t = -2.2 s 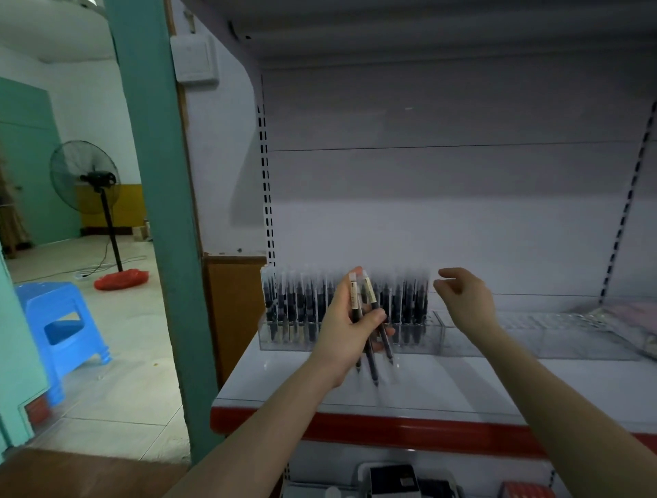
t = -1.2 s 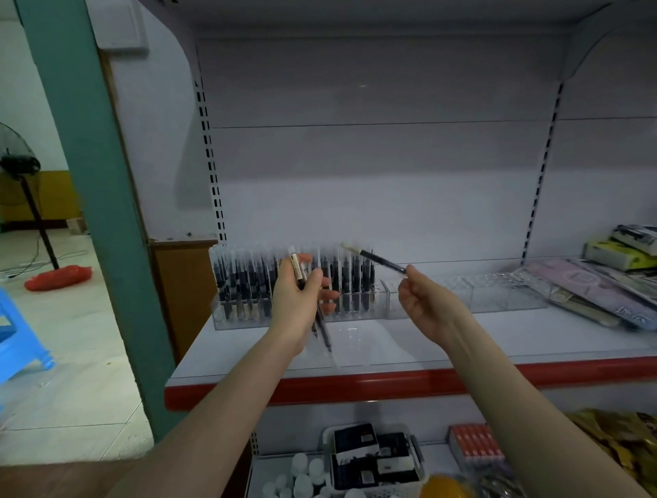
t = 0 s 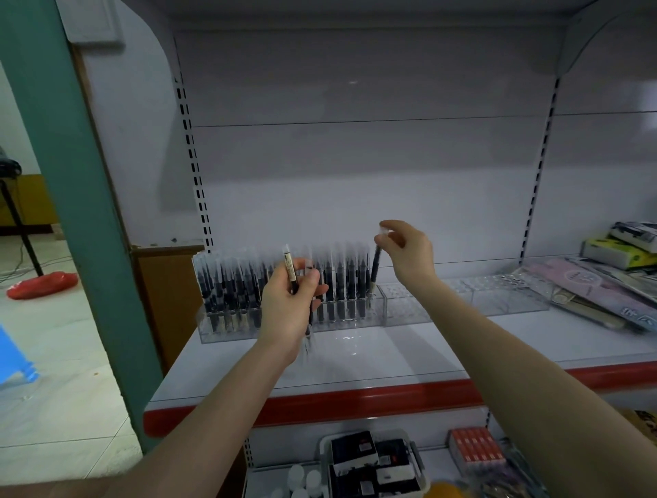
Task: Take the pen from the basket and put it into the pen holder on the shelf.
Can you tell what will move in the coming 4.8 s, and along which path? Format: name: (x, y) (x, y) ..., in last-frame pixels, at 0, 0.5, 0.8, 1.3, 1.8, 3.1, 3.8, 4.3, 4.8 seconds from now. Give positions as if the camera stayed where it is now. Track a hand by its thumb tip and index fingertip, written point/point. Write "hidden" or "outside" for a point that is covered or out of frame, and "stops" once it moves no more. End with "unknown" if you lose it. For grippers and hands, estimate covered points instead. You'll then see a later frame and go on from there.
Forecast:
black gel pen: (377, 262) (369, 277) (371, 275) (371, 275) (371, 275) hidden hidden hidden hidden
black gel pen: (307, 308) (306, 309) (325, 292) (354, 277) (407, 264) (373, 280) stops
black gel pen: (295, 285) (290, 286) (275, 286) (291, 295) (295, 287) (324, 298) (391, 303) (411, 255) (391, 267)
left hand: (312, 269)/(315, 263) (309, 268)/(309, 251) (290, 266)/(286, 263) (306, 277)/(304, 274) (295, 258)/(300, 249) (293, 280)/(281, 274) (390, 323)/(374, 318) (401, 388)/(378, 359) (400, 389)/(377, 359)
right hand: (381, 234)/(381, 221) (371, 251)/(370, 239) (378, 257)/(383, 250) (388, 275)/(387, 277) (436, 242)/(439, 240) (378, 257)/(378, 252) (401, 286)/(399, 290) (419, 244)/(419, 238) (395, 256)/(391, 252)

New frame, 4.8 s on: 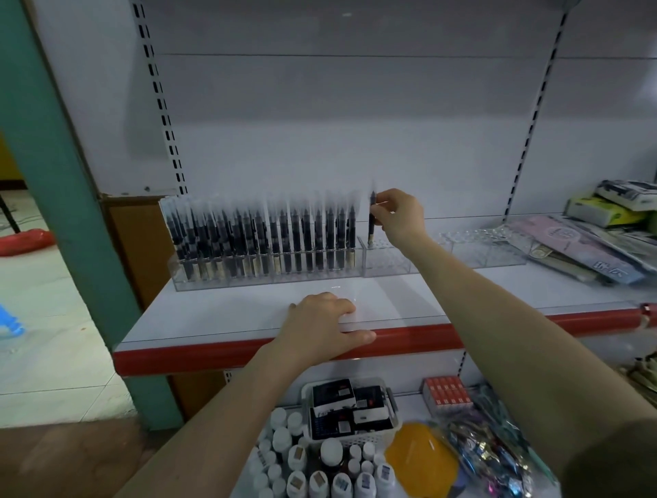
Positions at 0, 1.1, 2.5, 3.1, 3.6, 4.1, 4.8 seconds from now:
black gel pen: hidden hidden hidden outside outside outside (418, 337)
black gel pen: hidden hidden hidden outside outside (371, 426) (316, 311)
left hand: (373, 333)/(353, 307) (372, 332)/(353, 305) outside outside outside (384, 453)/(387, 444) (349, 334)/(348, 327)
right hand: (377, 206)/(373, 202) (377, 219)/(376, 217) outside outside outside outside (462, 313)/(461, 322)

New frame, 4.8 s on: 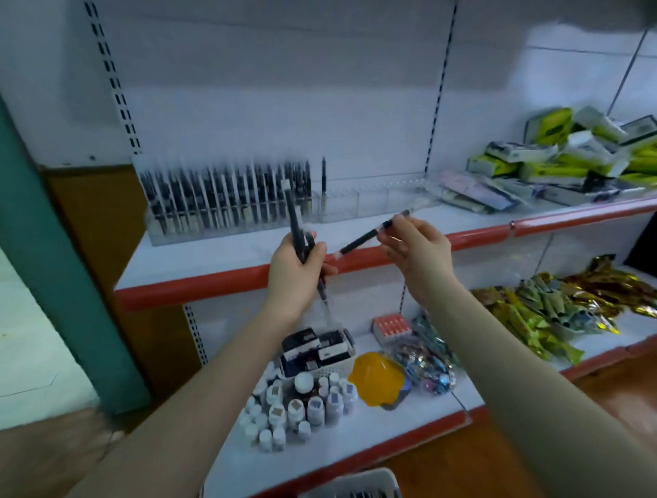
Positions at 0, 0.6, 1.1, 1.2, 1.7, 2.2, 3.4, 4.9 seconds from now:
black gel pen: (368, 236) (342, 165) (330, 159) (329, 163) (327, 182) (325, 170) hidden hidden
black gel pen: hidden (297, 190) (296, 186) (297, 186) (298, 186) (301, 183) (337, 162) (329, 174)
black gel pen: hidden hidden (286, 179) (288, 180) (288, 178) (285, 170) (287, 188) (340, 174)
black gel pen: hidden hidden hidden hidden hidden (278, 164) (271, 174) (301, 193)
black gel pen: (295, 226) (275, 156) (275, 158) (277, 159) (276, 158) (263, 143) (260, 156) (283, 162)
left hand: (320, 239)/(319, 235) (295, 165)/(298, 164) (296, 168)/(298, 163) (297, 169)/(299, 164) (298, 168)/(300, 164) (293, 156)/(290, 139) (282, 160)/(288, 160) (306, 171)/(302, 173)
right hand: (395, 218)/(394, 223) (349, 152)/(348, 151) (334, 147)/(333, 146) (333, 152)/(331, 151) (328, 171)/(327, 172) (323, 182)/(321, 188) (345, 139)/(343, 136) (365, 171)/(366, 172)

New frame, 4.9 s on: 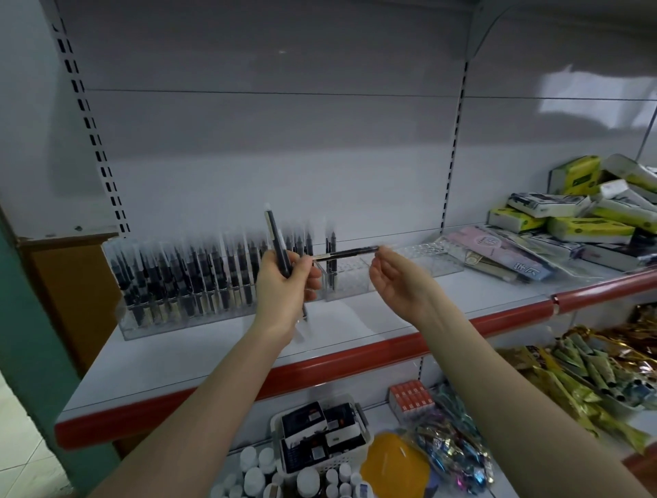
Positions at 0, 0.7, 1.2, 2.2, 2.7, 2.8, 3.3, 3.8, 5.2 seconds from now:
black gel pen: (347, 254) (350, 233) (339, 242) (340, 244) (340, 244) (340, 244) hidden hidden hidden
black gel pen: (299, 282) (308, 263) (301, 257) (323, 253) (345, 254) (352, 251) (353, 232) (340, 253) (353, 251)
black gel pen: (278, 246) (291, 241) (290, 243) (266, 226) (294, 252) (300, 252) (307, 250) (307, 261) (376, 256)
left hand: (305, 256)/(301, 259) (310, 238)/(320, 238) (308, 242)/(315, 231) (298, 230)/(284, 218) (323, 253)/(309, 256) (319, 246)/(313, 253) (310, 248)/(310, 245) (310, 255)/(299, 245) (359, 309)/(339, 296)
right hand: (376, 250)/(378, 252) (363, 211)/(359, 206) (342, 224)/(339, 222) (347, 275)/(346, 273) (367, 250)/(367, 253) (373, 243)/(371, 246) (369, 207)/(362, 205) (346, 226)/(339, 226) (395, 236)/(392, 239)

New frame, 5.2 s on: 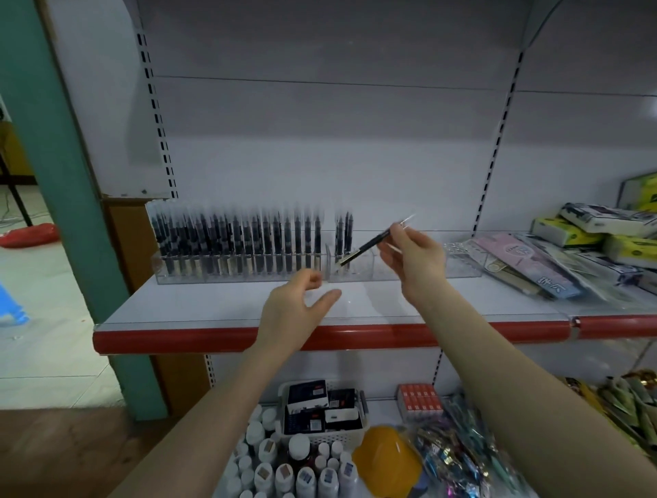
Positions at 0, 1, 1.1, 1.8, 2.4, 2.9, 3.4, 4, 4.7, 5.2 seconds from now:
black gel pen: (372, 243) (350, 235) (349, 235) (350, 237) stops
left hand: (340, 289)/(327, 274) (340, 320)/(325, 309) (339, 319)/(324, 308) (339, 319)/(325, 308) (339, 319)/(325, 307) (339, 320)/(326, 307) (339, 321)/(323, 304) outside outside outside
right hand: (393, 226)/(390, 230) (353, 216)/(353, 219) (350, 215)/(351, 221) (355, 218)/(354, 218) (352, 219)/(352, 219) (353, 227)/(355, 228) (360, 241)/(363, 236) outside outside outside

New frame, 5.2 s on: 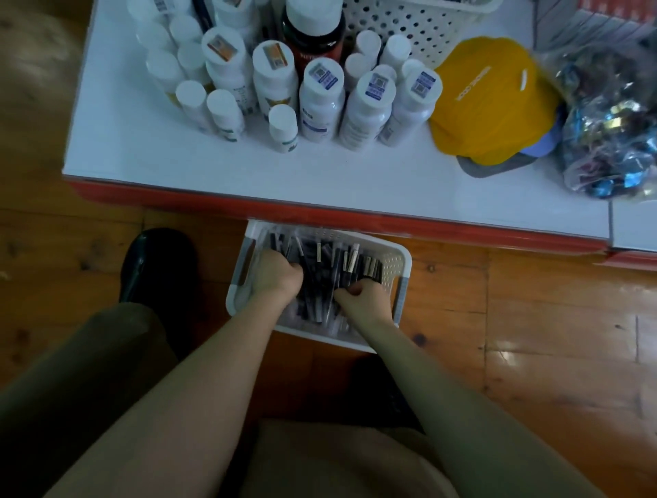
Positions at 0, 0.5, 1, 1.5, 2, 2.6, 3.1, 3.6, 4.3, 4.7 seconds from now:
black gel pen: (346, 279) (508, 294) hidden hidden hidden hidden hidden hidden hidden hidden
bunch of black gel pens: (284, 257) (263, 111) hidden hidden hidden hidden hidden hidden hidden hidden
left hand: (288, 266)/(292, 272) (361, 195)/(351, 190) unknown
right hand: (339, 294)/(349, 306) (417, 289)/(412, 282) unknown

